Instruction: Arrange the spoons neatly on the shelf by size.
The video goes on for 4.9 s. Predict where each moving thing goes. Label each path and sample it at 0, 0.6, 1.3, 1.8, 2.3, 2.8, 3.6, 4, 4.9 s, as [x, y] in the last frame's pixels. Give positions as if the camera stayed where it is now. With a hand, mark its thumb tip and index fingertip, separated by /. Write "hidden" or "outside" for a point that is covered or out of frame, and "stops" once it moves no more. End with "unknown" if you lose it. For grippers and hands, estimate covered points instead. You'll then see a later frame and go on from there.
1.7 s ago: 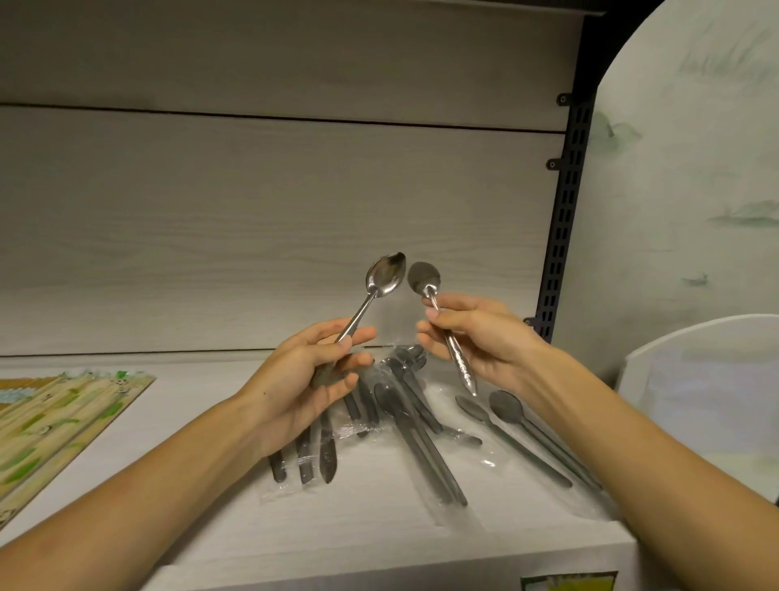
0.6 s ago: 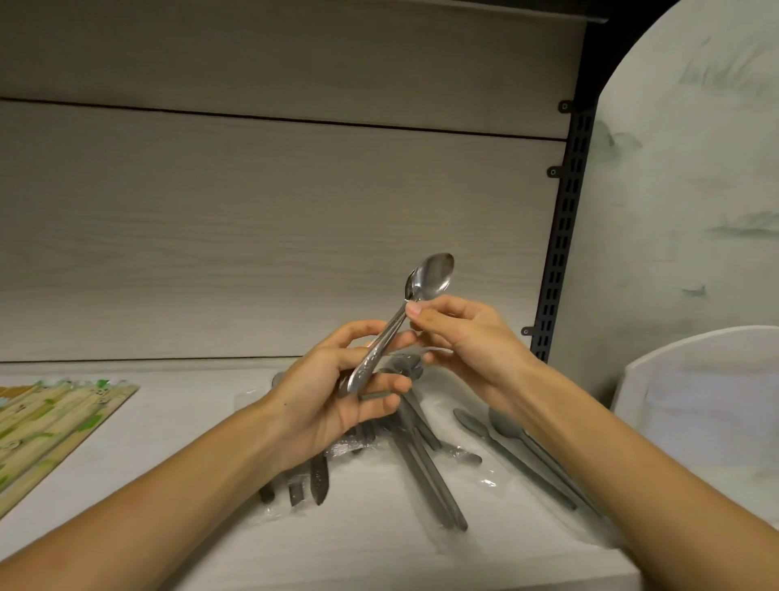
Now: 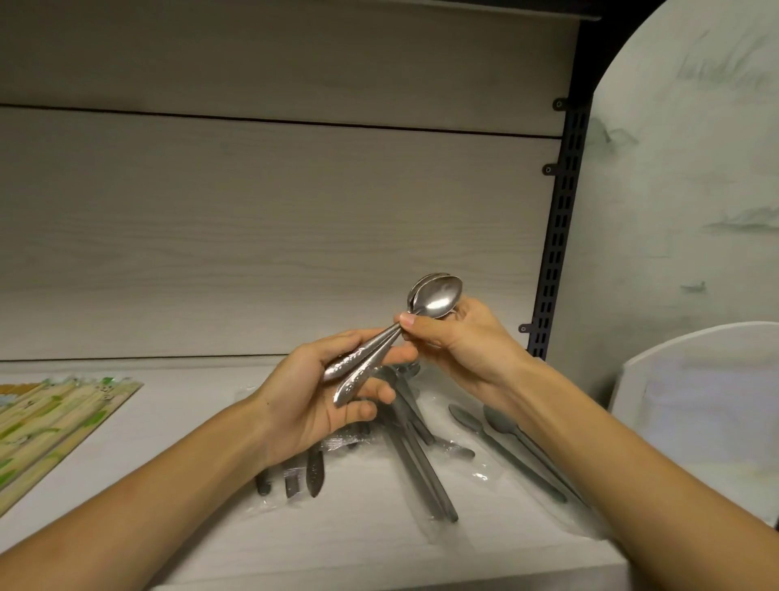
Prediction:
shiny steel spoon stack: [392, 334] [333, 319] [275, 342] [273, 341] [273, 346] [284, 346] [284, 348] [283, 349] [289, 341]
shiny steel spoon: hidden hidden hidden hidden hidden hidden [404, 344] [390, 338] [292, 345]
long plastic-wrapped spoons: [417, 461] [417, 461] [416, 428] [429, 452] [346, 521] [346, 521] [346, 521] [346, 521] hidden
left hand: [374, 341]/[408, 338] [329, 347]/[340, 333] [279, 359]/[281, 347] [278, 356]/[274, 346] [277, 362]/[274, 350] [284, 366]/[282, 355] [296, 369]/[289, 352] [299, 371]/[292, 355] [302, 373]/[303, 344]
right hand: [399, 322]/[408, 309] [402, 338]/[413, 320] [378, 388]/[381, 361] [419, 395]/[422, 361] [414, 387]/[409, 370] [389, 395]/[394, 402] [404, 342]/[397, 351] [398, 333]/[386, 333] [295, 346]/[303, 363]

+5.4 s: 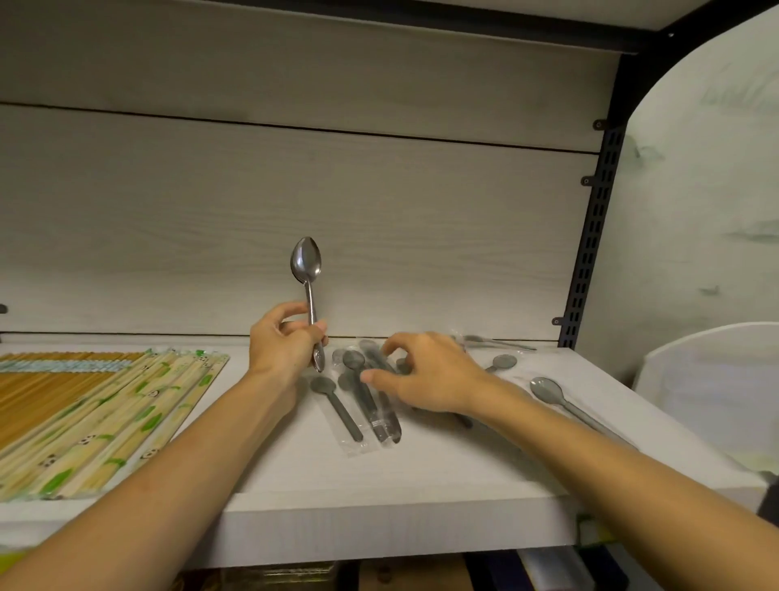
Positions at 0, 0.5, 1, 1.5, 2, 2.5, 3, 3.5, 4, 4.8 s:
shiny steel spoon stack: [312, 305] [323, 314] [334, 313] [339, 316] [362, 323] [375, 323] [375, 325] [402, 331] [417, 348] [267, 388]
shiny steel spoon: [383, 406] [383, 406] [399, 397] [397, 365] [418, 325] [398, 332] [404, 326] [408, 333] hidden hidden
left hand: [323, 324]/[311, 305] [334, 332]/[326, 316] [346, 332]/[337, 314] [353, 333]/[341, 317] [376, 344]/[365, 327] [388, 354]/[379, 326] [387, 353]/[379, 325] [407, 371]/[402, 333] [421, 383]/[420, 348] [275, 408]/[269, 401]
right hand: [363, 373]/[383, 362] [420, 362]/[412, 344] [387, 389]/[400, 388] [391, 364]/[408, 374] [415, 330]/[410, 327] [391, 337]/[390, 332] [394, 326]/[394, 325] [394, 335]/[397, 335] [408, 344]/[410, 350] [346, 352]/[340, 354]

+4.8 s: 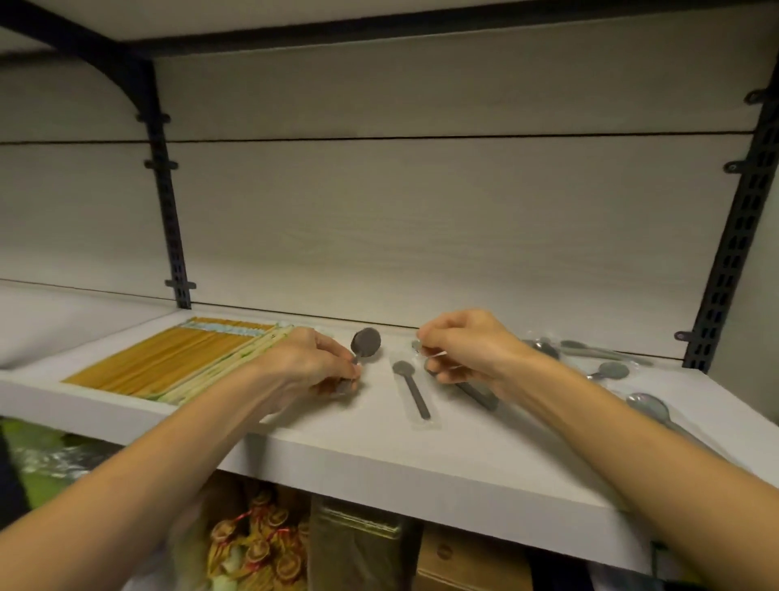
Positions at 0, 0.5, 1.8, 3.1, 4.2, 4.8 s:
shiny steel spoon stack: [353, 361] [336, 342] [355, 348] stops
small plastic-wrapped spoon: [413, 389] [413, 389] [450, 370] hidden hidden hidden
long plastic-wrapped spoons: hidden hidden [563, 421] [474, 386] [452, 398] [452, 398]
bunch of small plastic-wrapped spoons: hidden hidden hidden [528, 348] [521, 346] [528, 316]
left hand: [358, 378]/[355, 373] [343, 350]/[341, 344] [519, 394]/[514, 354] [479, 380]/[469, 326] [476, 374]/[474, 366] [473, 375]/[472, 370]
right hand: [422, 339]/[416, 339] [426, 336]/[422, 342] [583, 419]/[574, 386] [552, 328]/[543, 328] [539, 357]/[512, 329] [546, 306]/[529, 297]

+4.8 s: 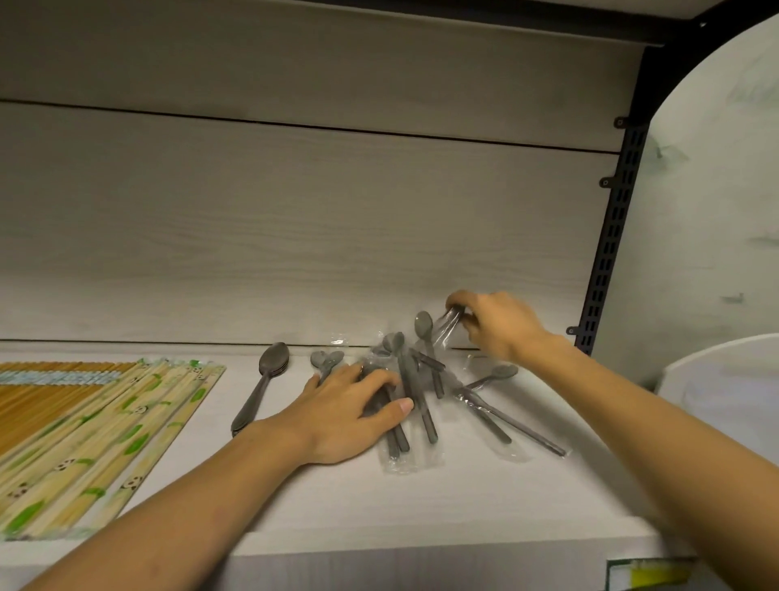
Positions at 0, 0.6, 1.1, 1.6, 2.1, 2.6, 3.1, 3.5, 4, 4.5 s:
long plastic-wrapped spoons: [389, 420] [389, 420] [389, 420] [389, 420] [389, 420] [389, 420] [374, 451] [386, 452] [396, 462] [396, 462]
bunch of small plastic-wrapped spoons: [448, 324] [518, 325] [452, 400] [440, 429] [440, 429] [440, 429] hidden hidden hidden hidden
left hand: [408, 402]/[401, 392] [407, 396]/[405, 387] [417, 421]/[416, 383] [413, 452]/[417, 396] [385, 432]/[391, 373] [359, 411]/[366, 391] [322, 420]/[337, 415] [339, 397]/[350, 377] [335, 399]/[357, 388] [327, 392]/[339, 387]
right hand: [465, 313]/[447, 304] [525, 289]/[520, 280] [462, 380]/[450, 345] [473, 387]/[448, 364] [514, 385]/[498, 374] [465, 401]/[445, 368] [374, 416]/[361, 368] [354, 410]/[355, 395] [358, 402]/[354, 390] [376, 401]/[352, 396]

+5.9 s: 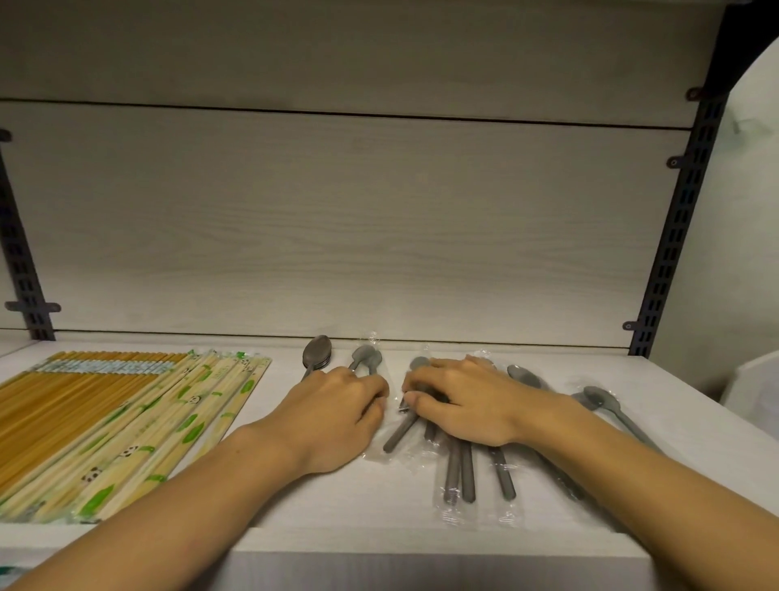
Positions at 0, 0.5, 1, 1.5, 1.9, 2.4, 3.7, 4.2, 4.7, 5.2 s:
long plastic-wrapped spoons: [460, 459] [460, 459] [460, 459] [482, 464] [520, 449] [520, 449] [520, 449] [613, 443] [616, 400] hidden
left hand: [384, 394]/[383, 400] [387, 390]/[375, 399] [394, 396]/[397, 406] [459, 446]/[462, 427] [471, 425]/[449, 417] [490, 418]/[473, 362] [519, 423]/[519, 407] [561, 423]/[552, 386] [550, 417]/[535, 395] [591, 378]/[553, 343]
right hand: [404, 393]/[405, 403] [399, 402]/[390, 400] [423, 408]/[412, 378] [474, 412]/[449, 380] [521, 422]/[500, 372] [527, 432]/[504, 364] [570, 418]/[550, 367] [635, 456]/[597, 395] [597, 408]/[587, 356] [608, 412]/[571, 392]

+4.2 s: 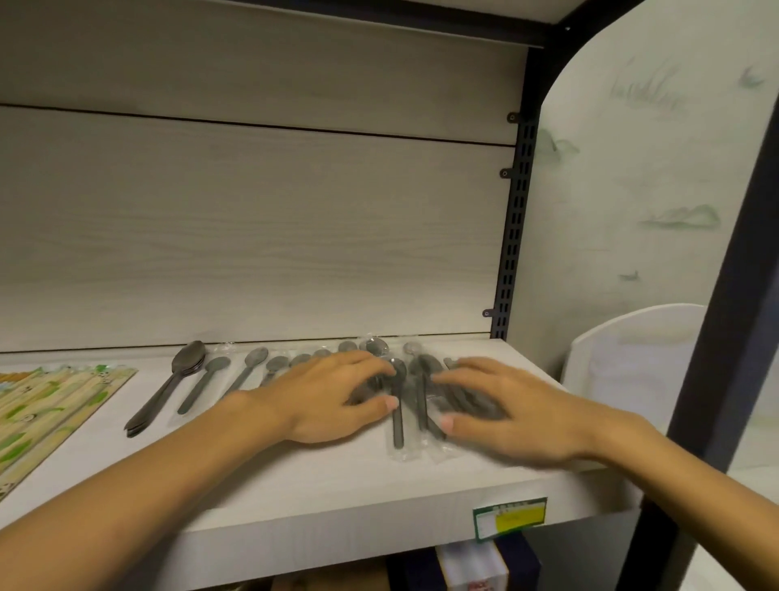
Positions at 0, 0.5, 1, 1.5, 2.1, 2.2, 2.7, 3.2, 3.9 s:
long plastic-wrapped spoons: [398, 405] [420, 371] hidden hidden hidden hidden hidden hidden hidden
left hand: [395, 398]/[399, 368] [395, 396]/[393, 378] [417, 357]/[403, 330] [428, 385]/[408, 383] [433, 387]/[433, 371] [433, 383]/[427, 374] [428, 382]/[412, 381] [422, 379]/[407, 387] [469, 402]/[470, 382]
right hand: [441, 417]/[430, 371] [441, 383]/[441, 340] [446, 386]/[422, 373] [470, 364]/[471, 378] [455, 378]/[441, 374] [453, 376]/[440, 377] [465, 371]/[461, 373] [457, 370]/[461, 379] [478, 380]/[465, 365]

